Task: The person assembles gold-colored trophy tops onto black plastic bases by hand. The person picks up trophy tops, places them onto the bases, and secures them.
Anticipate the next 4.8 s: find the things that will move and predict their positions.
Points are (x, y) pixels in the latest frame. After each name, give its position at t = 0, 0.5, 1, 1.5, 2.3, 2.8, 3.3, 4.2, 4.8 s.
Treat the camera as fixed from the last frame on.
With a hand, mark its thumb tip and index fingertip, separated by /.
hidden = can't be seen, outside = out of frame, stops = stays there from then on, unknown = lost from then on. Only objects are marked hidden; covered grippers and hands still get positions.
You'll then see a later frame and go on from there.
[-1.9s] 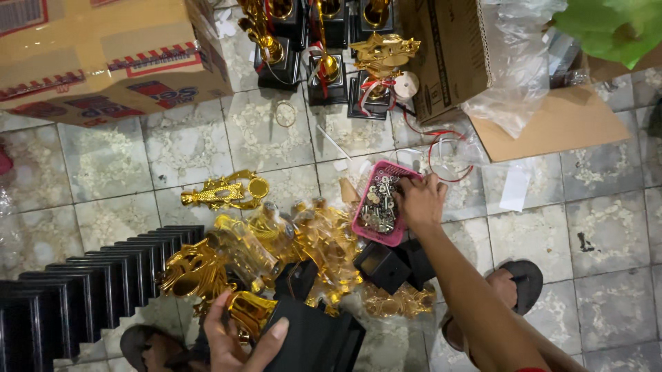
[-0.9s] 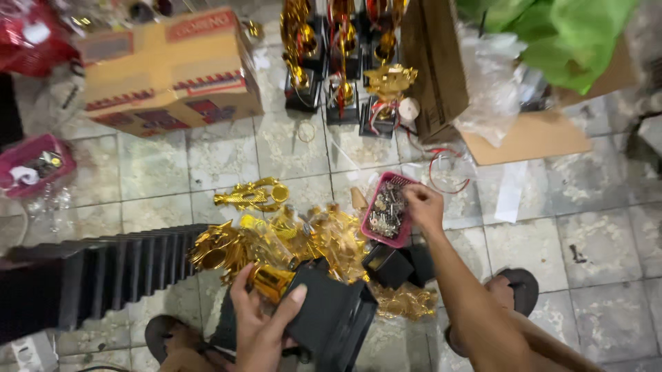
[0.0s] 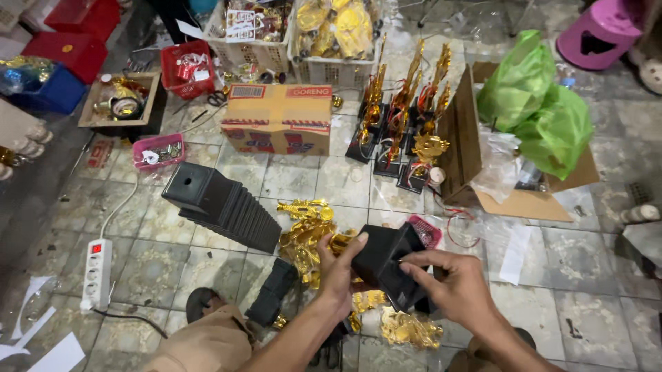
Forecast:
gold star trophy with black base: (372, 254) (377, 247) (369, 252) (368, 245) stops
left hand: (364, 237)/(337, 233) (366, 229)/(340, 228) (359, 228)/(331, 233) (357, 225)/(332, 229) (360, 224)/(333, 227) stops
right hand: (403, 269)/(402, 261) (400, 253)/(407, 242) (447, 254)/(450, 262) (424, 245)/(416, 229) (395, 261)/(391, 244) (400, 262)/(398, 245) (396, 256)/(399, 243) stops

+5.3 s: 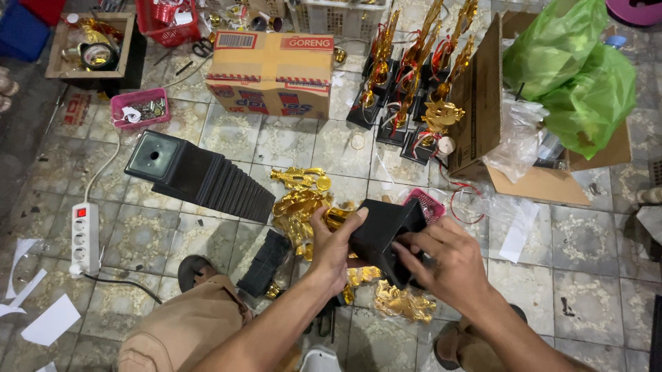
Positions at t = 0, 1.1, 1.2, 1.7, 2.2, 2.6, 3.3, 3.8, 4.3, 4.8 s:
gold star trophy with black base: (369, 229) (369, 230) (370, 230) (370, 230) (372, 233) (375, 233) (377, 235) (391, 248) (416, 243) (419, 256)
left hand: (363, 211)/(329, 205) (363, 212)/(332, 206) (362, 212)/(332, 207) (363, 212)/(333, 206) (365, 216)/(331, 211) (369, 214)/(334, 208) (372, 217)/(336, 210) (391, 233)/(360, 204) (418, 314)/(391, 268) (399, 300)/(386, 257)
right hand: (395, 250)/(401, 241) (398, 243)/(408, 246) (396, 252)/(404, 242) (405, 248)/(403, 234) (395, 251)/(407, 251) (410, 256)/(417, 250) (407, 256)/(410, 255) (481, 240)/(469, 256) (399, 271)/(410, 262) (379, 295)/(379, 258)

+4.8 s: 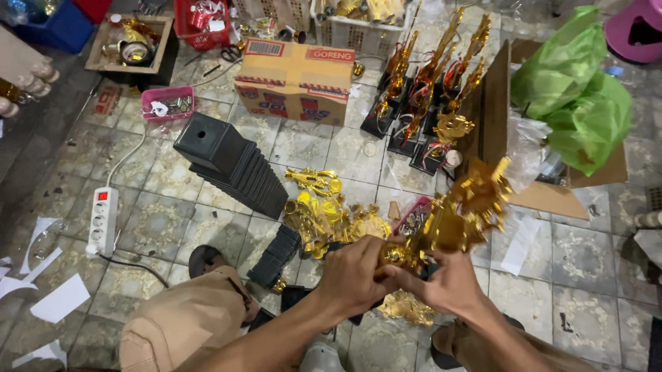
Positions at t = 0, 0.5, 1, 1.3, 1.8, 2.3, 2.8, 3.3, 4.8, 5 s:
gold star trophy with black base: (429, 240) (427, 243) (422, 234) (433, 242) (438, 244) (434, 248) (433, 245) (411, 241) (434, 267) (433, 267)
left hand: (410, 275)/(398, 241) (402, 278)/(394, 253) (407, 280)/(393, 247) (411, 272)/(383, 257) (416, 280)/(401, 248) (413, 279)/(401, 251) (409, 271)/(399, 249) (403, 293)/(392, 285) (399, 282)/(384, 232) (397, 278)/(386, 228)
right hand: (391, 272)/(391, 242) (384, 275)/(387, 251) (386, 277)/(407, 281) (387, 273)/(389, 247) (394, 277)/(396, 246) (394, 280)/(395, 255) (393, 274)/(393, 251) (403, 282)/(406, 288) (390, 278)/(394, 235) (388, 277)/(395, 233)

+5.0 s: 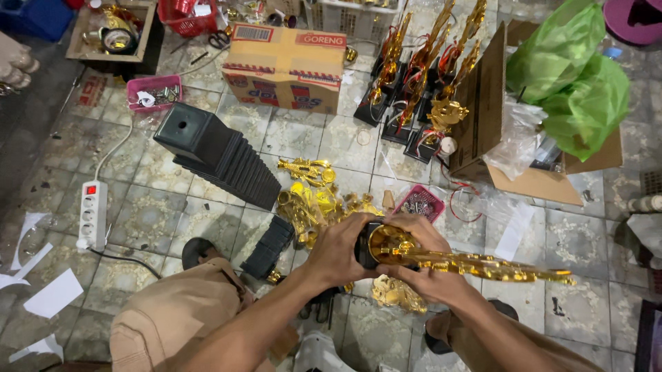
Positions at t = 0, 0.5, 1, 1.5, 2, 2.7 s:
gold star trophy with black base: (426, 258) (409, 208) (384, 217) (387, 199) (385, 199) (345, 224)
left hand: (390, 270)/(378, 220) (390, 275)/(385, 216) (403, 253)/(395, 254) (398, 249)/(380, 222) (402, 245)/(384, 218) (312, 224)/(319, 211)
right hand: (381, 269)/(387, 225) (387, 261)/(393, 236) (392, 292)/(404, 206) (378, 270)/(391, 222) (379, 264)/(395, 217) (410, 295)/(428, 236)

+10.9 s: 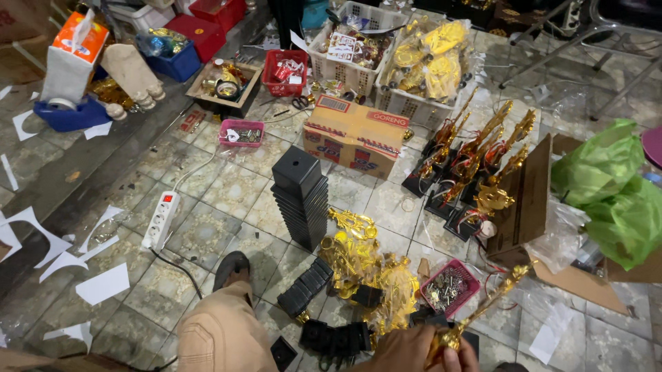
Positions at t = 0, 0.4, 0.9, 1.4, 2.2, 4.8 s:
gold star trophy with black base: (468, 320) (464, 302) (457, 318) (453, 323) (446, 313) hidden
left hand: (446, 361)/(437, 338) outside/(431, 320) outside/(422, 325) outside/(424, 332) (447, 343)/(438, 331) unknown
right hand: (450, 351)/(450, 332) (435, 349)/(444, 320) (421, 350)/(428, 324) (418, 359)/(424, 330) (411, 370)/(426, 337) unknown

